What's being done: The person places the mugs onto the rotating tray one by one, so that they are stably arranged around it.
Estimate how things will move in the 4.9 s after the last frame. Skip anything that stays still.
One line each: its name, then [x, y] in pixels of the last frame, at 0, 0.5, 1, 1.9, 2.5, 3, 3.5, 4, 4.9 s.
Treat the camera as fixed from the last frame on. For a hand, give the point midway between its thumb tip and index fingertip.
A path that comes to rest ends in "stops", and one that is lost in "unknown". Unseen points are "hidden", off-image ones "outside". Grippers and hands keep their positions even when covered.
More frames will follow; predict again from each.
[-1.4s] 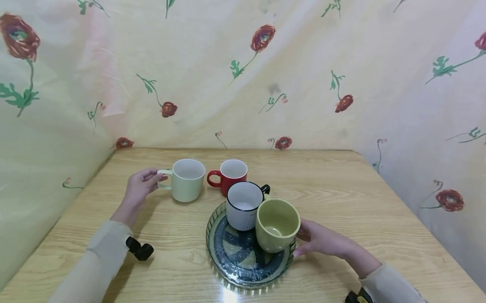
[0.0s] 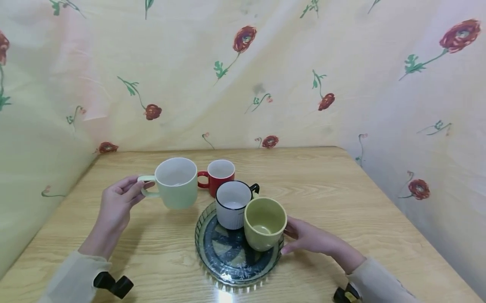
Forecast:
pale green ribbed mug: [176, 183] [179, 188] [183, 194] [208, 219] [212, 225] [217, 229] [220, 234] stops
left hand: [154, 179] [156, 184] [160, 189] [184, 206] [190, 212] [197, 214] [202, 218] [201, 218] [211, 207]

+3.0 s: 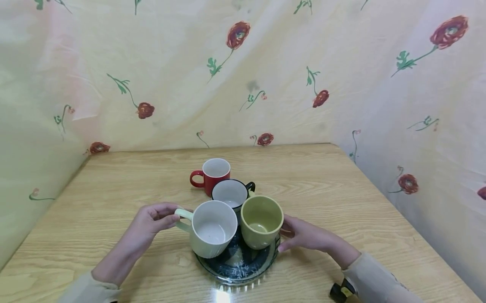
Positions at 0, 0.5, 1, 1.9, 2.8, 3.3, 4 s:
left hand: [192, 214] [197, 218] [196, 218] [206, 206] [212, 191] [213, 190] [202, 182]

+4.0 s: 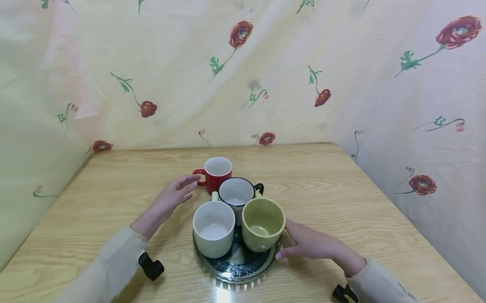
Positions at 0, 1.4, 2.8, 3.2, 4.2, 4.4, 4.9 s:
left hand: [206, 180] [189, 161] [208, 171] [208, 175] [209, 177] stops
right hand: [280, 233] [290, 212] [282, 218] [284, 223] [287, 225] [287, 219] [281, 223]

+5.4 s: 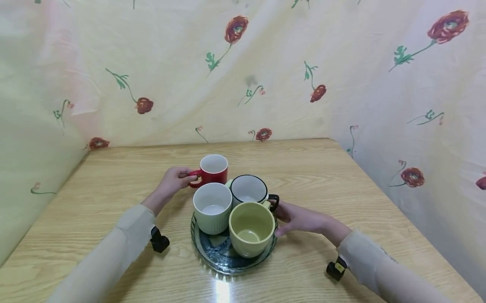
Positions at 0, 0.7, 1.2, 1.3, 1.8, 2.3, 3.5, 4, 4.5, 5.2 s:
red mug: [213, 171] [197, 172] [185, 168] [184, 169] [181, 174] [176, 182] [173, 198] [174, 209] [180, 221] [202, 233]
left hand: [205, 177] [187, 174] [174, 171] [172, 172] [166, 177] [160, 184] [154, 200] [153, 210] [159, 219] [182, 228]

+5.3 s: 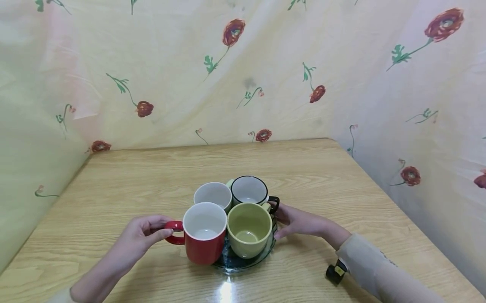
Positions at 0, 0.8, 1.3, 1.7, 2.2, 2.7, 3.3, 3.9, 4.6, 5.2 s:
red mug: [205, 233] [212, 234] [212, 234] [210, 235] [210, 235] [213, 238] [217, 238] [212, 236] stops
left hand: [184, 228] [195, 226] [196, 224] [197, 219] [197, 218] [200, 220] [203, 219] [201, 218] [201, 214] [199, 214]

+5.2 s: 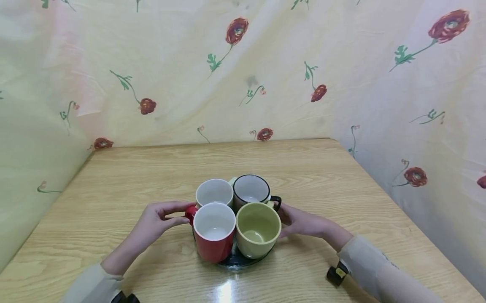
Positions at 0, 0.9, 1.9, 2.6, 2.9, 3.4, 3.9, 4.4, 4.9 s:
left hand: [201, 212] [204, 223] [212, 219] [215, 220] [215, 220] [215, 228] [212, 229] [213, 226] [213, 223]

